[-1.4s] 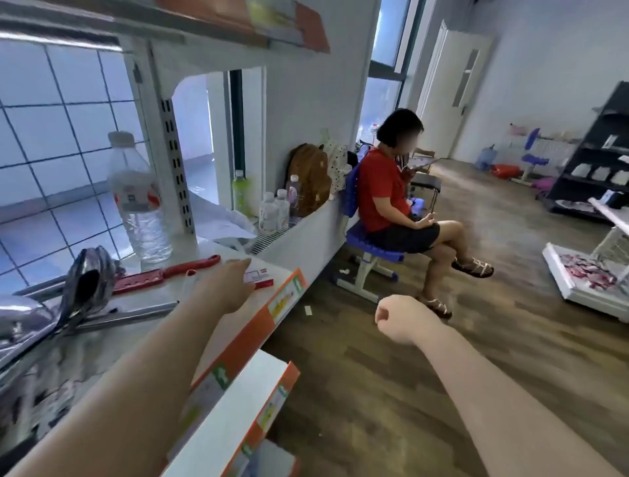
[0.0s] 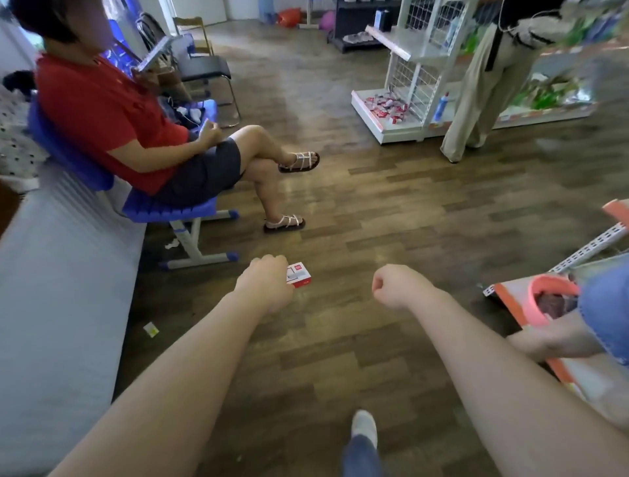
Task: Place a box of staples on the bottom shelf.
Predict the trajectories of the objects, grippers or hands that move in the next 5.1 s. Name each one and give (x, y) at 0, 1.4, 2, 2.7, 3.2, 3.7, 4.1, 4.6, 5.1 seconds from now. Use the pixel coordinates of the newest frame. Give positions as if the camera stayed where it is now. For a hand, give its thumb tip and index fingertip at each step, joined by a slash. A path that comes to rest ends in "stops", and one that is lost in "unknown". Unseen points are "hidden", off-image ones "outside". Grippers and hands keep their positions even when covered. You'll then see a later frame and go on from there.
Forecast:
red and white staple box: (297, 274) (385, 112) (393, 79) (374, 47) (366, 37) (357, 28) (348, 24) (357, 36) (370, 55)
left hand: (289, 280)/(285, 263) (382, 113)/(375, 109) (391, 80)/(385, 77) (371, 48)/(368, 46) (363, 38)/(360, 38) (355, 28)/(352, 28) (345, 23)/(343, 24) (355, 35)/(354, 36) (368, 55)/(368, 55)
right hand: (379, 288)/(370, 293) (429, 123)/(425, 127) (433, 86)/(428, 89) (404, 57)/(401, 60) (393, 45)/(392, 49) (385, 35)/(383, 37) (372, 36)/(370, 41) (376, 47)/(376, 50) (383, 67)/(381, 68)

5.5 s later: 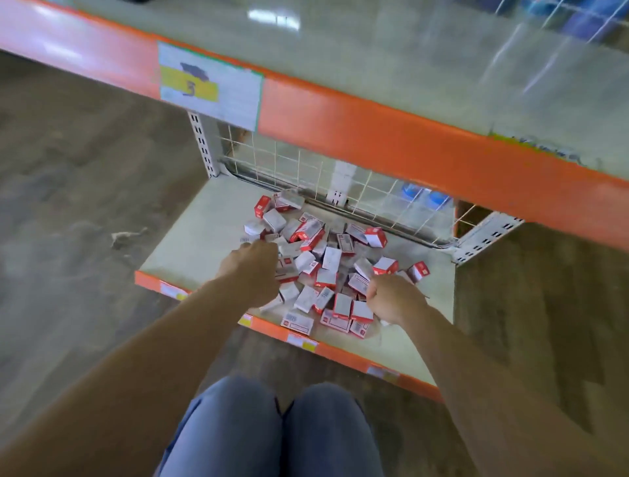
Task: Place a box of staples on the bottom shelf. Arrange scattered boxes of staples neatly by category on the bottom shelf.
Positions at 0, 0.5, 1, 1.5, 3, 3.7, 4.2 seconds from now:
red and white staple box: (285, 269) (312, 283) (324, 282) (333, 285) (332, 295) stops
left hand: (272, 273)/(271, 252) (301, 285)/(304, 269) (319, 283)/(320, 266) (330, 286)/(329, 270) (336, 315)/(340, 308) (345, 316)/(355, 293) (351, 316)/(354, 300)
right hand: (379, 297)/(376, 305) (375, 303)/(370, 307) (371, 297)/(367, 288) (377, 299)/(374, 292) (364, 314)/(369, 298) (364, 317)/(369, 310) (364, 314)/(362, 310)

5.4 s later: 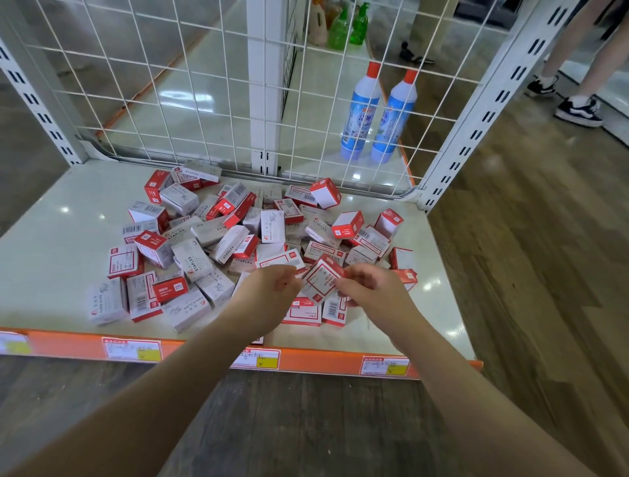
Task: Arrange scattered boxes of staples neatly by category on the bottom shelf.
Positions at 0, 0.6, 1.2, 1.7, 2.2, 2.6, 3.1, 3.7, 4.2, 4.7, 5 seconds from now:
red and white staple box: (320, 278) (320, 294) (317, 268) (320, 268) (312, 259) (253, 248) (90, 258) outside outside outside outside
left hand: (299, 273)/(300, 262) (310, 290)/(311, 274) (294, 265)/(303, 279) (307, 278)/(305, 266) (283, 277)/(284, 259) (171, 263)/(179, 250) (14, 251)/(31, 241) outside outside/(15, 256) outside/(11, 279) outside/(8, 281)
right hand: (333, 273)/(334, 274) (324, 293)/(325, 281) (315, 285)/(325, 254) (331, 276)/(332, 239) (320, 271)/(321, 240) (259, 262)/(268, 242) (112, 271)/(122, 250) (22, 303)/(44, 281) (45, 282)/(41, 283) (23, 293)/(31, 285) (20, 294)/(31, 290)

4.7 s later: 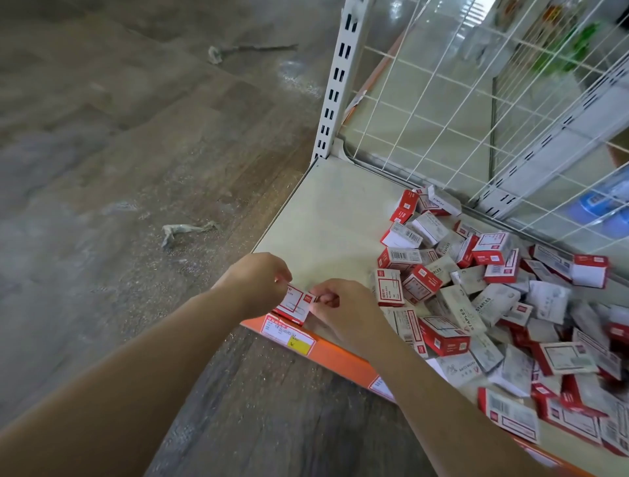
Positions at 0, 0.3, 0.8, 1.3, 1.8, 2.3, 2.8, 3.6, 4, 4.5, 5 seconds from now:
red and white staple box: (444, 335) (444, 335) (444, 335) (444, 335) (446, 336) (456, 339) (463, 332) (466, 338) (455, 339) (392, 334) (342, 331)
left hand: (280, 272)/(293, 272) (279, 273)/(290, 273) (289, 269)/(296, 259) (375, 287)/(372, 287) (406, 313)/(394, 311) (403, 316)/(401, 304) (425, 313)/(429, 309) (416, 318)/(417, 303) (404, 317)/(403, 298) (318, 304)/(321, 289) (306, 313)/(325, 282)
right hand: (314, 295)/(310, 285) (313, 296)/(312, 291) (334, 295)/(325, 285) (435, 304)/(427, 293) (435, 334)/(455, 320) (450, 336)/(464, 318) (457, 345)/(468, 306) (447, 347)/(465, 313) (439, 347)/(451, 313) (375, 329)/(380, 301) (333, 325)/(340, 294)

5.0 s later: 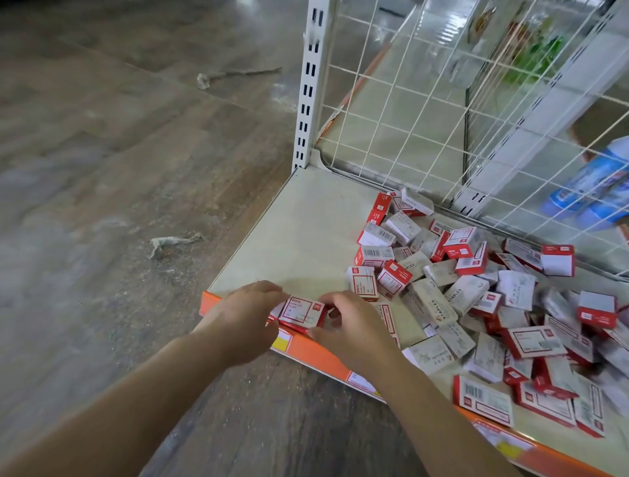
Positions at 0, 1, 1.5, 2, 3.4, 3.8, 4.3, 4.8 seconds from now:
red and white staple box: (393, 278) (393, 278) (393, 278) (397, 280) (375, 290) (374, 289) (367, 292) (329, 280)
left hand: (281, 309)/(300, 279) (313, 299)/(326, 283) (365, 306)/(371, 284) (364, 301)/(371, 280) (346, 275)/(349, 283) (348, 287)/(348, 267) (333, 284)/(338, 265) (283, 307)/(297, 288)
right hand: (306, 319)/(314, 290) (375, 300)/(363, 282) (414, 288)/(414, 268) (401, 279)/(405, 269) (376, 314)/(380, 269) (389, 306)/(383, 259) (371, 311)/(373, 274) (333, 289)/(339, 270)

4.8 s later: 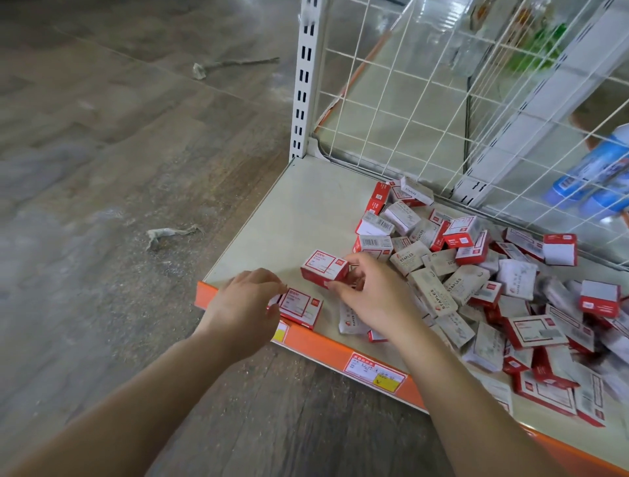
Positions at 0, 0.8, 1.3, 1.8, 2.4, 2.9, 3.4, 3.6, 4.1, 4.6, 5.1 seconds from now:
red and white staple box: (324, 269) (289, 260) (272, 264) (280, 264) stops
red and white staple box: (361, 270) (361, 270) (361, 270) (361, 270) (361, 270) (359, 270) (369, 262) (367, 270) (354, 289) (344, 306) (364, 283)
left hand: (278, 296)/(293, 277) (280, 296)/(296, 283) (279, 294)/(302, 277) (276, 296)/(300, 280) (303, 302)/(318, 293) (304, 292)/(317, 285) (293, 276)/(308, 258) (299, 264)/(307, 248) (339, 276)/(336, 279) (338, 290)/(337, 287) (336, 292)/(331, 278)
right hand: (329, 279)/(336, 259) (307, 260)/(306, 247) (287, 267)/(283, 250) (299, 259)/(296, 242) (359, 274)/(362, 264) (347, 273)/(358, 273) (365, 270)/(370, 261) (364, 280)/(368, 254) (348, 299)/(349, 268) (354, 296)/(343, 271) (368, 283)/(366, 251)

